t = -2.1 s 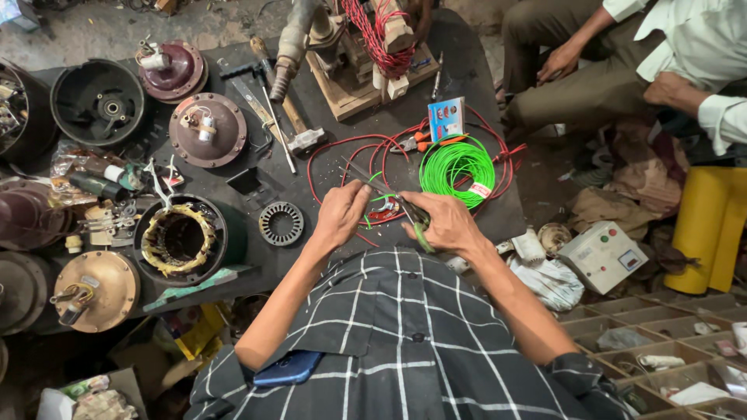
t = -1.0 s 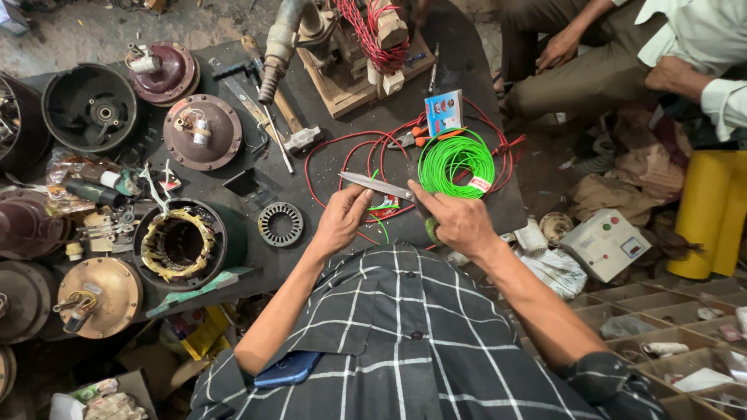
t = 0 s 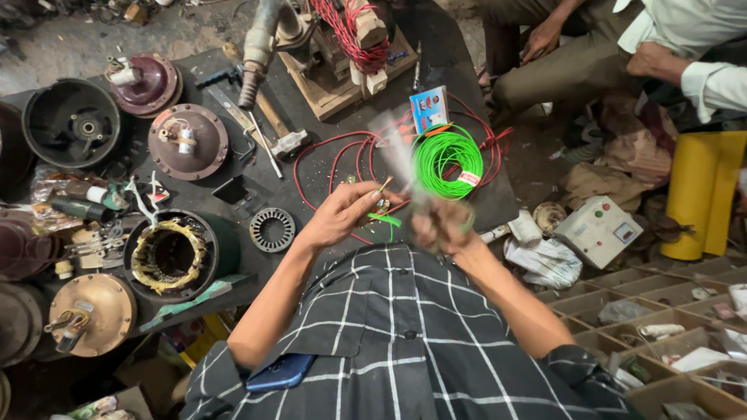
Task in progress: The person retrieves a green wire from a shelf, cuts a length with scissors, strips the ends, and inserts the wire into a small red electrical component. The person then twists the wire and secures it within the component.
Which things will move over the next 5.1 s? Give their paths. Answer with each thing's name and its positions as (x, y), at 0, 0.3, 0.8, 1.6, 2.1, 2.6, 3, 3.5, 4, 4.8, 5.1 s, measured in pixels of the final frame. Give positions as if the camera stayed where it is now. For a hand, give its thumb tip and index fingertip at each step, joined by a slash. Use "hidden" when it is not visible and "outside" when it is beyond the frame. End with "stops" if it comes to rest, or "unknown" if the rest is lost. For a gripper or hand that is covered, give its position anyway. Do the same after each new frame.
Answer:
metal scissors: (414, 189) (464, 169) (440, 154) stops
short green wire piece: (383, 217) (359, 232) (366, 226) (370, 225) (372, 217) (373, 218) (372, 221) (375, 220) (373, 221) (379, 208) (381, 211)
left hand: (381, 194)/(399, 202) (357, 212)/(373, 212) (363, 207)/(373, 212) (367, 213)/(363, 212) (369, 216)/(363, 215) (369, 213)/(364, 213) (367, 212)/(363, 211) (369, 213)/(365, 211) (369, 213)/(366, 211) (378, 192)/(380, 195) (381, 193)/(384, 194)
right hand: (446, 191)/(416, 194) (450, 192)/(464, 172) (396, 205)/(389, 182) (390, 204)/(385, 196) (380, 204)/(377, 212) (383, 211)/(388, 203) (393, 208)/(391, 197) (389, 208)/(386, 210) (385, 213)/(388, 216) (395, 190)/(388, 185) (398, 188)/(394, 183)

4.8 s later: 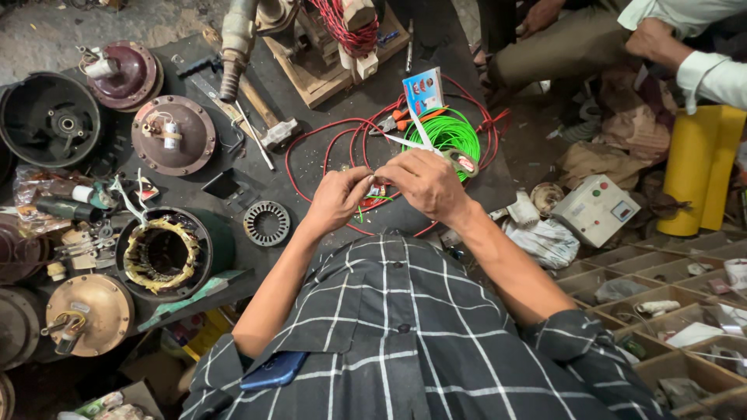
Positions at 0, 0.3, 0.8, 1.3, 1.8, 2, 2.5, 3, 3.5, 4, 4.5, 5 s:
short green wire piece: (373, 197) (376, 200) (395, 175) (462, 148) (427, 159) (418, 159) (412, 158) (404, 154) (412, 187) (422, 194) stops
red curved switch plate: (376, 190) (376, 190) (376, 190) (385, 178) (386, 186) (386, 183) (379, 178) (398, 176) (404, 182) (408, 181) (413, 184) (419, 174)
left hand: (372, 180)/(375, 183) (375, 182)/(379, 182) (387, 186)/(384, 182) (387, 193)/(355, 156) (387, 191)/(353, 161) (394, 187)/(349, 164) (381, 178)/(343, 156) (374, 191)/(362, 157) (371, 196)/(368, 158) (375, 195)/(370, 157) (381, 195)/(374, 156) (402, 194)/(373, 152)
right hand: (390, 178)/(382, 173) (393, 176)/(388, 171) (420, 169)/(414, 163) (480, 136)/(481, 127) (442, 141)/(441, 127) (433, 150)/(430, 144) (432, 165)/(418, 147) (424, 158)/(414, 150) (405, 173)/(395, 166) (404, 173)/(396, 165) (402, 174)/(397, 166) (414, 169)/(408, 159)

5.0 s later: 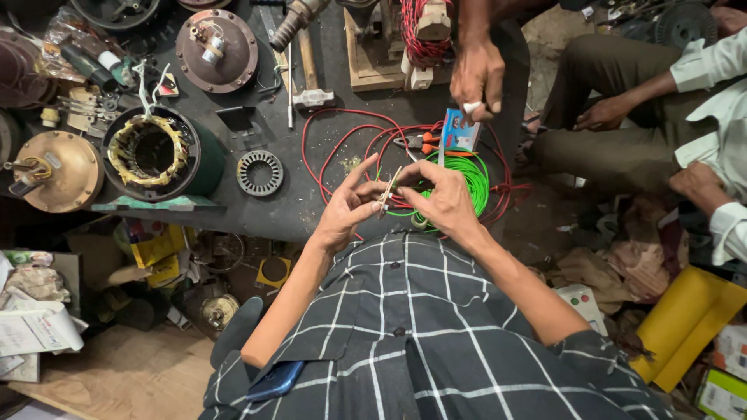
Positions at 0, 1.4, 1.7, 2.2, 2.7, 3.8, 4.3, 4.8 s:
short green wire piece: (397, 212) (323, 166) (339, 140) (315, 188) (338, 166) (324, 174) (332, 206) (351, 173)
red curved switch plate: (388, 194) (392, 198) (393, 202) (394, 208) (395, 210) (393, 212) (387, 214) (393, 204)
left hand: (380, 208)/(376, 157) (396, 224)/(389, 154) (396, 228)/(393, 156) (401, 230)/(396, 157) (401, 232)/(400, 158) (401, 233)/(397, 157) (393, 230)/(392, 160) (391, 203)/(401, 172)
right hand: (402, 191)/(402, 179) (414, 187)/(411, 180) (408, 211)/(397, 197) (424, 216)/(407, 205) (424, 219)/(408, 207) (429, 219)/(405, 213) (410, 210)/(403, 199) (409, 193)/(396, 187)

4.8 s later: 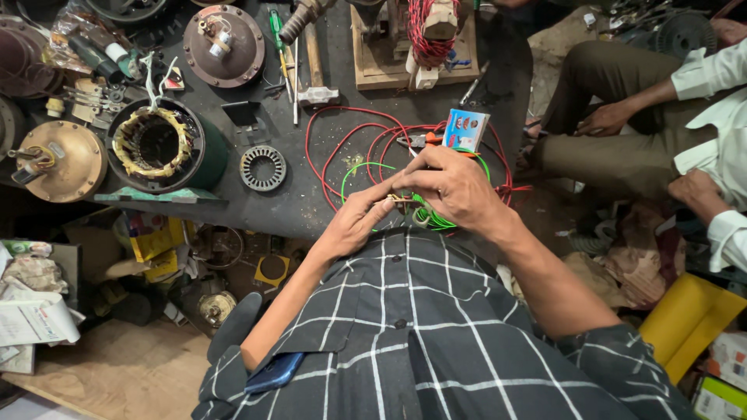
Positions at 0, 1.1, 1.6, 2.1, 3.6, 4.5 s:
short green wire piece: (354, 169) (353, 167) (341, 169) (383, 184) (340, 193) (334, 189)
red curved switch plate: (394, 201) (392, 195) (380, 198) (374, 211) (377, 232) (376, 232)
left hand: (393, 200)/(403, 170) (377, 177)/(396, 181) (406, 211)/(386, 160) (398, 222)/(374, 140) (381, 264)/(391, 157) (380, 266)/(395, 160)
right hand: (410, 190)/(398, 184) (409, 184)/(398, 172) (402, 187)/(393, 178) (402, 203)/(401, 194) (394, 247)/(389, 231) (389, 253)/(384, 237)

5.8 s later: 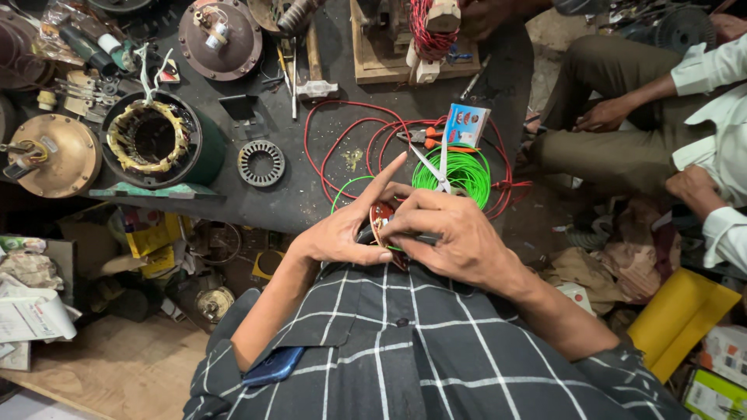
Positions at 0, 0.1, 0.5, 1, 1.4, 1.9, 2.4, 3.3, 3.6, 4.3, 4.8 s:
short green wire piece: (343, 188) (340, 187) (322, 192) (322, 190) (339, 188) (342, 181) (343, 178) (343, 175) (346, 176) stops
red curved switch plate: (382, 226) (384, 228) (393, 227) (395, 224) (383, 224) (396, 220) (401, 227) stops
left hand: (391, 261)/(402, 156) (399, 257)/(399, 152) (416, 253)/(398, 150) (417, 256)/(401, 152) (400, 264)/(408, 160) (411, 256)/(425, 168) (411, 261)/(420, 203) (411, 248)/(410, 208) (413, 248)/(410, 212) (415, 249)/(410, 218) (412, 253)/(407, 218)
right hand: (398, 242)/(385, 231) (406, 239)/(398, 223) (416, 227)/(415, 216) (414, 226)/(413, 215) (396, 233)/(396, 216) (419, 223)/(416, 208) (430, 234)/(427, 220) (428, 243)/(434, 234) (426, 242)/(432, 232) (428, 244)/(431, 235) (422, 242)/(429, 228)

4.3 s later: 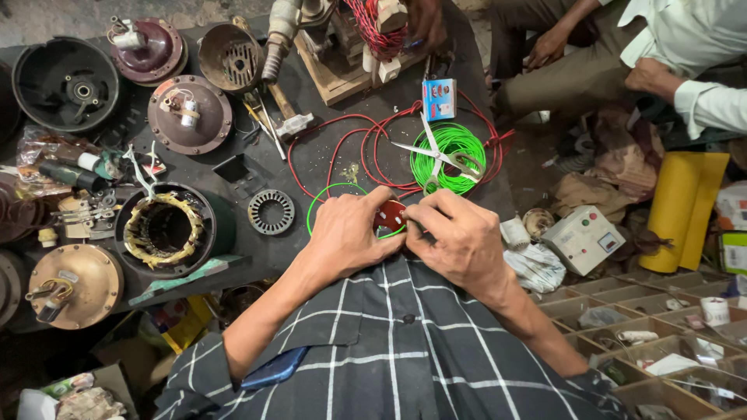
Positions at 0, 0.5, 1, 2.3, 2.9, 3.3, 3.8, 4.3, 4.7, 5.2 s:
short green wire piece: (319, 195) (318, 195) (317, 193) (386, 230) (385, 234) (389, 230) (390, 230) (397, 220) (382, 194) (358, 189)
red curved switch plate: (391, 218) (389, 219) (393, 222) (395, 223) (399, 221) (401, 215) (399, 215) (409, 204) (378, 197) (365, 203)
left hand: (404, 232)/(388, 207) (404, 237)/(386, 208) (397, 223)/(387, 212) (399, 211)/(412, 191) (398, 210)/(412, 185) (401, 205)/(417, 177) (398, 210)/(414, 171) (399, 198)/(409, 154) (392, 216)/(385, 144) (381, 218)/(376, 152)
right hand: (412, 222)/(411, 212) (406, 223)/(407, 208) (408, 221)/(405, 197) (415, 219)/(418, 194) (414, 224)/(420, 184) (424, 212)/(431, 174) (415, 219)/(423, 182) (428, 204)/(430, 179) (393, 201)/(382, 174) (385, 198)/(369, 187)

